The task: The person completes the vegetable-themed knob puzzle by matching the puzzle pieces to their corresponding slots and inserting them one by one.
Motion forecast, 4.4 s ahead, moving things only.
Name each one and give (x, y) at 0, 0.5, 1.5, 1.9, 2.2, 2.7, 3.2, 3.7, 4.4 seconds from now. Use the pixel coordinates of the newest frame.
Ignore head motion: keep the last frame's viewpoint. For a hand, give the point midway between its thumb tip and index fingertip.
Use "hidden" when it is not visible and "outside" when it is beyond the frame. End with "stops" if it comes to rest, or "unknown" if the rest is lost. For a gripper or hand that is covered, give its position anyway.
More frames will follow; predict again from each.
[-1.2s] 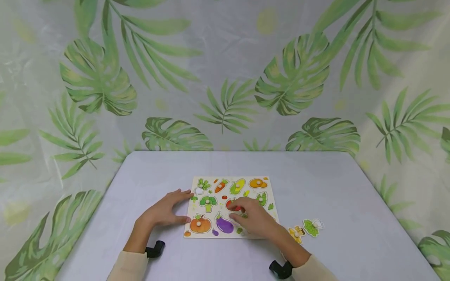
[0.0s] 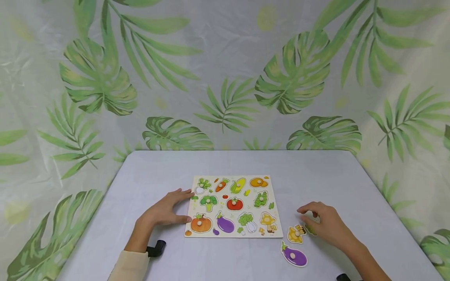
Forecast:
purple eggplant puzzle piece: (295, 256) (295, 256) (295, 255) (296, 251) (292, 241) (274, 228) (250, 218) (236, 222) (226, 224)
right hand: (300, 214) (296, 238) (293, 256) (293, 250) (289, 241) (273, 229) (249, 219) (235, 221) (224, 224)

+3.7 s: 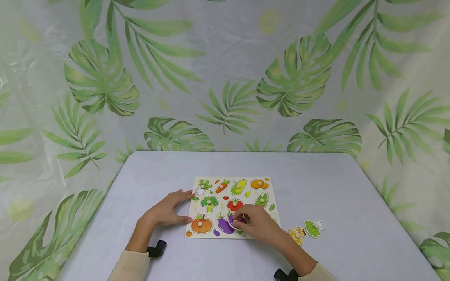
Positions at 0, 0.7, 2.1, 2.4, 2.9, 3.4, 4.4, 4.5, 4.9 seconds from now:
purple eggplant puzzle piece: (237, 222) (226, 225) stops
right hand: (236, 222) (225, 225) (227, 223) (239, 219) (268, 216) (294, 214) (317, 226) stops

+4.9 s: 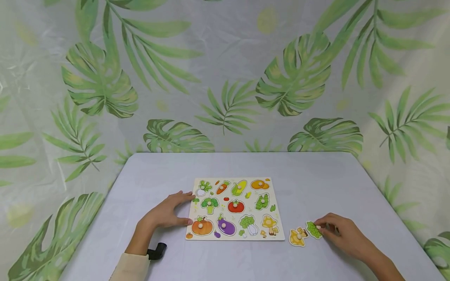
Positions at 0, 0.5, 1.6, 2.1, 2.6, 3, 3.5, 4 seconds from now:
green and white cabbage puzzle piece: (316, 229) (317, 227) (302, 211) (287, 209) (270, 212) (259, 218) (250, 223) (248, 225)
right hand: (317, 226) (320, 225) (304, 213) (289, 211) (273, 214) (261, 218) (253, 223) (251, 225)

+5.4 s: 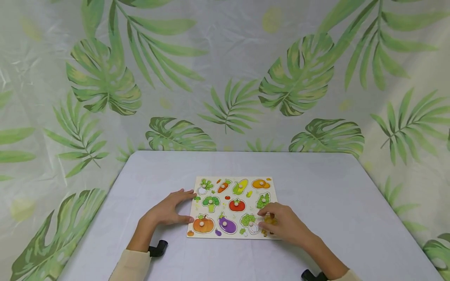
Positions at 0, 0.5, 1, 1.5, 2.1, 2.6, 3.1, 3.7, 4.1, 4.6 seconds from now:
yellow mushroom puzzle piece: (299, 236) (299, 236) (299, 236) (299, 236) (300, 238) (299, 237) (304, 230) (300, 222) (295, 218) (283, 217)
right hand: (261, 220) (275, 217) (288, 222) (297, 231) (300, 235) (302, 236) (306, 230) (302, 223) (296, 219) (285, 217)

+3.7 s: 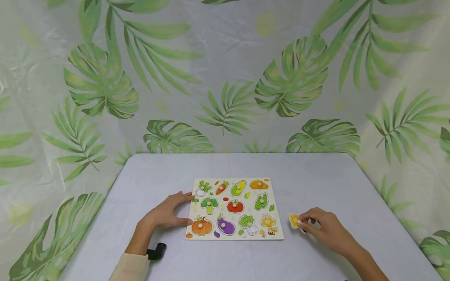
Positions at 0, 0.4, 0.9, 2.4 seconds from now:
yellow mushroom puzzle piece: (297, 222) (292, 217) (280, 216) hidden
right hand: (300, 222) (294, 218) (283, 217) unknown

